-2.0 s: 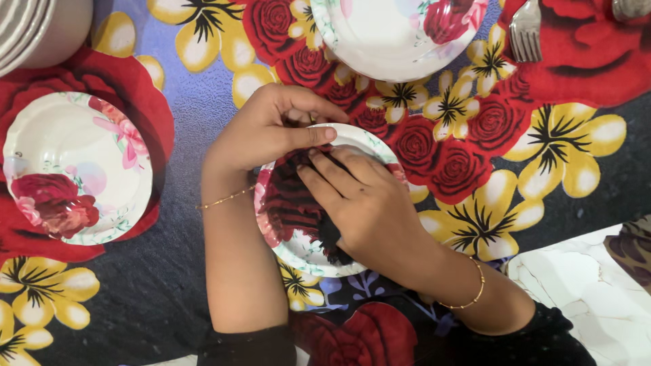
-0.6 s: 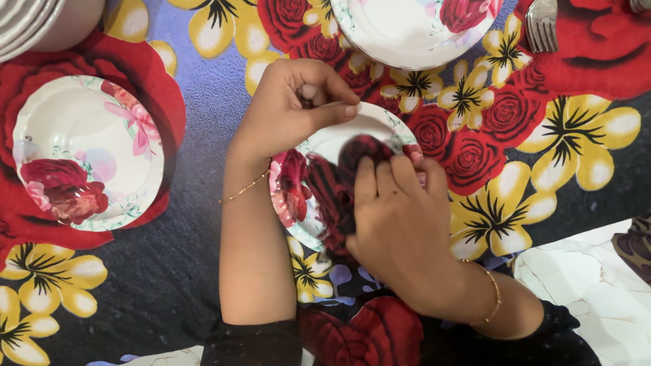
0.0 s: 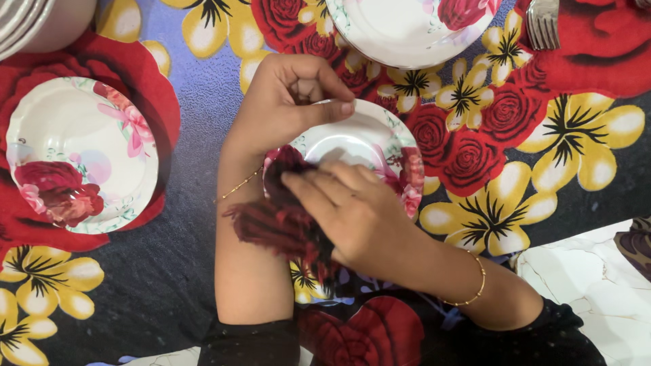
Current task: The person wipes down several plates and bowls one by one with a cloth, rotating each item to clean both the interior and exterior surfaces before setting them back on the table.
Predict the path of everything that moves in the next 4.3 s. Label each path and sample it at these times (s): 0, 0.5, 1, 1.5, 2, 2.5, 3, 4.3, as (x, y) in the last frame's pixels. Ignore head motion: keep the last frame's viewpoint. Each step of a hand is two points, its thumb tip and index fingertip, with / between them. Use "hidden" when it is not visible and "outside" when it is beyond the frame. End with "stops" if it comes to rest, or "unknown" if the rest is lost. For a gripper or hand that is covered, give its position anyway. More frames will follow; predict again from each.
white floral bowl: (344, 175) (342, 165) (329, 180) (339, 136) (336, 118) (326, 28) outside outside
dark red striped cloth: (287, 213) (291, 180) (330, 254) (428, 167) (345, 158) (371, 48) outside (270, 3)
left hand: (347, 109)/(343, 102) (340, 100)/(339, 74) (306, 87)/(318, 72) (271, 67)/(304, 78) (265, 61)/(296, 69) outside (98, 7)/outside (181, 25)/outside
right hand: (328, 232)/(292, 174) (301, 238)/(285, 168) (364, 295)/(326, 225) (396, 158)/(445, 128) (320, 192)/(331, 149) (336, 95)/(343, 29) (167, 119)/outside (277, 90)/(206, 10)

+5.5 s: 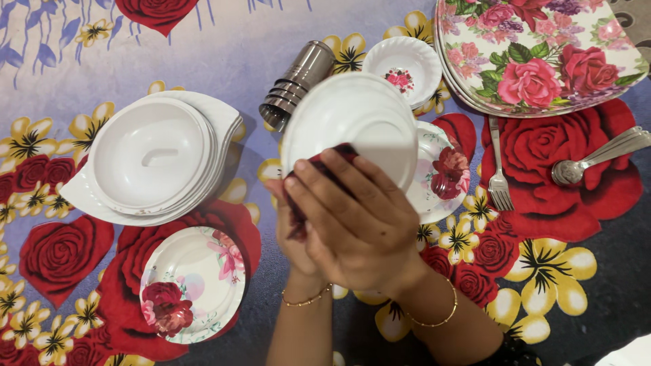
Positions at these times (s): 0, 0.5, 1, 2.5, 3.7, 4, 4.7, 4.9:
white floral bowl: (349, 142) (333, 161) (317, 139) (328, 176) (318, 168) (321, 163) (311, 160) (319, 169)
dark red striped cloth: (317, 183) (369, 147) (386, 168) (341, 182) (308, 227) (291, 208) (268, 229) (318, 266)
left hand: (271, 189)/(317, 162) (260, 167)/(288, 144) (243, 144)/(264, 130) (305, 136)/(333, 117) (312, 165)/(339, 147) (310, 161)/(338, 145) (304, 192)/(335, 176) (304, 175)/(334, 160)
right hand: (316, 217)/(296, 178) (370, 146)/(373, 105) (397, 140)/(397, 117) (354, 206)/(337, 158) (328, 249)/(305, 212) (312, 227)/(284, 187) (318, 268)/(274, 209) (363, 291)/(309, 236)

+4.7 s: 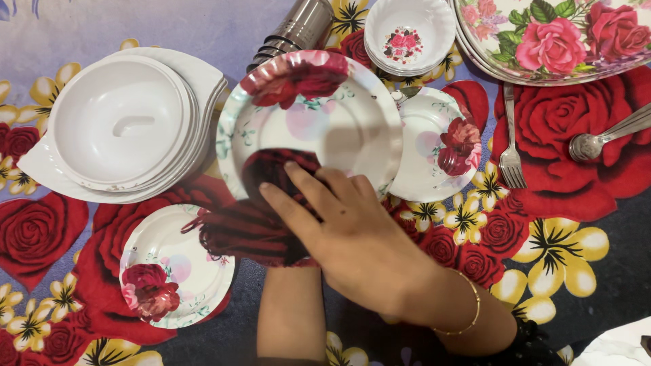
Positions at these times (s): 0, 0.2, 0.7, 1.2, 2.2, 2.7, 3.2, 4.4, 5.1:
white floral bowl: (309, 137) (318, 147) (323, 143) (336, 157) (341, 152) (340, 148) (311, 174) (332, 262) (329, 249)
dark red striped cloth: (264, 208) (317, 246) (291, 182) (327, 144) (307, 189) (325, 167) (276, 217) (312, 256) (301, 248)
left hand: (302, 170)/(334, 154) (302, 153)/(333, 137) (304, 141)/(337, 130) (313, 116)/(344, 108) (316, 119)/(347, 114) (320, 123)/(350, 118) (226, 130)/(255, 129) (317, 216)/(325, 207) (315, 199)/(318, 192)
right hand: (317, 248)/(271, 187) (364, 270)/(308, 215) (315, 224)/(288, 173) (350, 161)/(335, 117) (328, 209)/(305, 169) (357, 208)/(336, 140) (308, 244)/(278, 204) (351, 280)/(317, 259) (336, 251)/(304, 238)

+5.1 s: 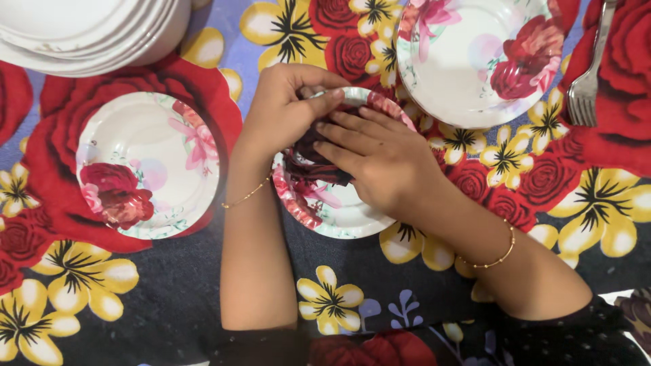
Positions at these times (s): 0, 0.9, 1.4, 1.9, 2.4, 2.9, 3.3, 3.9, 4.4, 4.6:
white floral bowl: (346, 163) (347, 161) (347, 161) (344, 163) (343, 167) (341, 159) (347, 148) (335, 95) (351, 62) (338, 51)
dark red striped cloth: (315, 158) (307, 165) (371, 143) (325, 183) (366, 116) (397, 110) (417, 97) (438, 77) (444, 82) (432, 91)
left hand: (337, 96)/(342, 87) (332, 93)/(329, 89) (328, 93)/(329, 87) (327, 104)/(333, 82) (345, 130)/(347, 104) (341, 124)/(334, 100) (349, 108)/(345, 89) (288, 59)/(294, 53) (268, 75)/(279, 61) (245, 94)/(264, 90)
right hand: (358, 167)/(320, 146) (345, 196)/(309, 174) (354, 192)/(375, 160) (339, 220)/(344, 196) (388, 136)/(383, 76) (395, 127)/(398, 93) (402, 108)/(410, 91) (418, 82)/(432, 66) (430, 85)/(433, 70) (413, 101)/(420, 74)

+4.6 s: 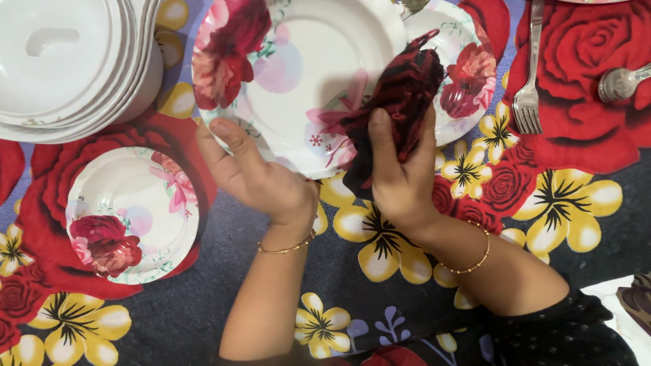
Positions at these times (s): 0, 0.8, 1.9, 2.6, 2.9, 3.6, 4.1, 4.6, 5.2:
white floral bowl: (303, 79) (313, 169) (293, 102) (298, 75) (307, 63) (398, 132) (391, 125) (343, 158) (293, 73)
dark red striped cloth: (399, 107) (371, 145) (376, 133) (374, 132) (376, 127) (372, 126) (427, 89) (404, 129) (383, 124)
left hand: (217, 127)/(237, 121) (298, 139)/(302, 119) (206, 81)/(208, 63) (223, 113)/(242, 101) (218, 116)/(199, 96) (338, 122)/(340, 84) (331, 112)/(347, 97) (336, 147)/(337, 104) (236, 130)/(215, 95)
right hand: (381, 118)/(387, 92) (361, 151)/(353, 123) (370, 134)/(378, 102) (363, 138)/(376, 112) (368, 132)/(383, 88) (376, 145)/(377, 127) (430, 104)/(464, 39) (388, 134)/(417, 86) (387, 120)/(393, 99)

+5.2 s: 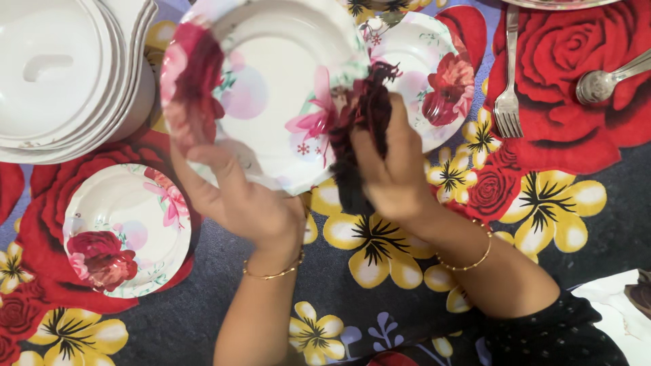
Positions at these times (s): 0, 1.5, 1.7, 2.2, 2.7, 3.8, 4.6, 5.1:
white floral bowl: (270, 89) (289, 93) (291, 95) (369, 131) (290, 106) (341, 154) (298, 133) (298, 115)
dark red striped cloth: (361, 132) (346, 142) (328, 152) (354, 131) (334, 152) (329, 175) (377, 175) (387, 156)
left hand: (216, 146)/(196, 114) (205, 160)/(211, 114) (212, 159)/(212, 117) (301, 138)/(323, 123) (199, 118)/(233, 124) (272, 132)/(284, 165) (181, 136)/(216, 157) (177, 102)/(218, 75)
right hand: (364, 128)/(370, 108) (333, 164)/(373, 109) (320, 182)/(337, 132) (337, 157)/(335, 131) (350, 156)/(357, 132) (330, 236)/(342, 164) (396, 143)/(388, 97) (420, 102)/(397, 93)

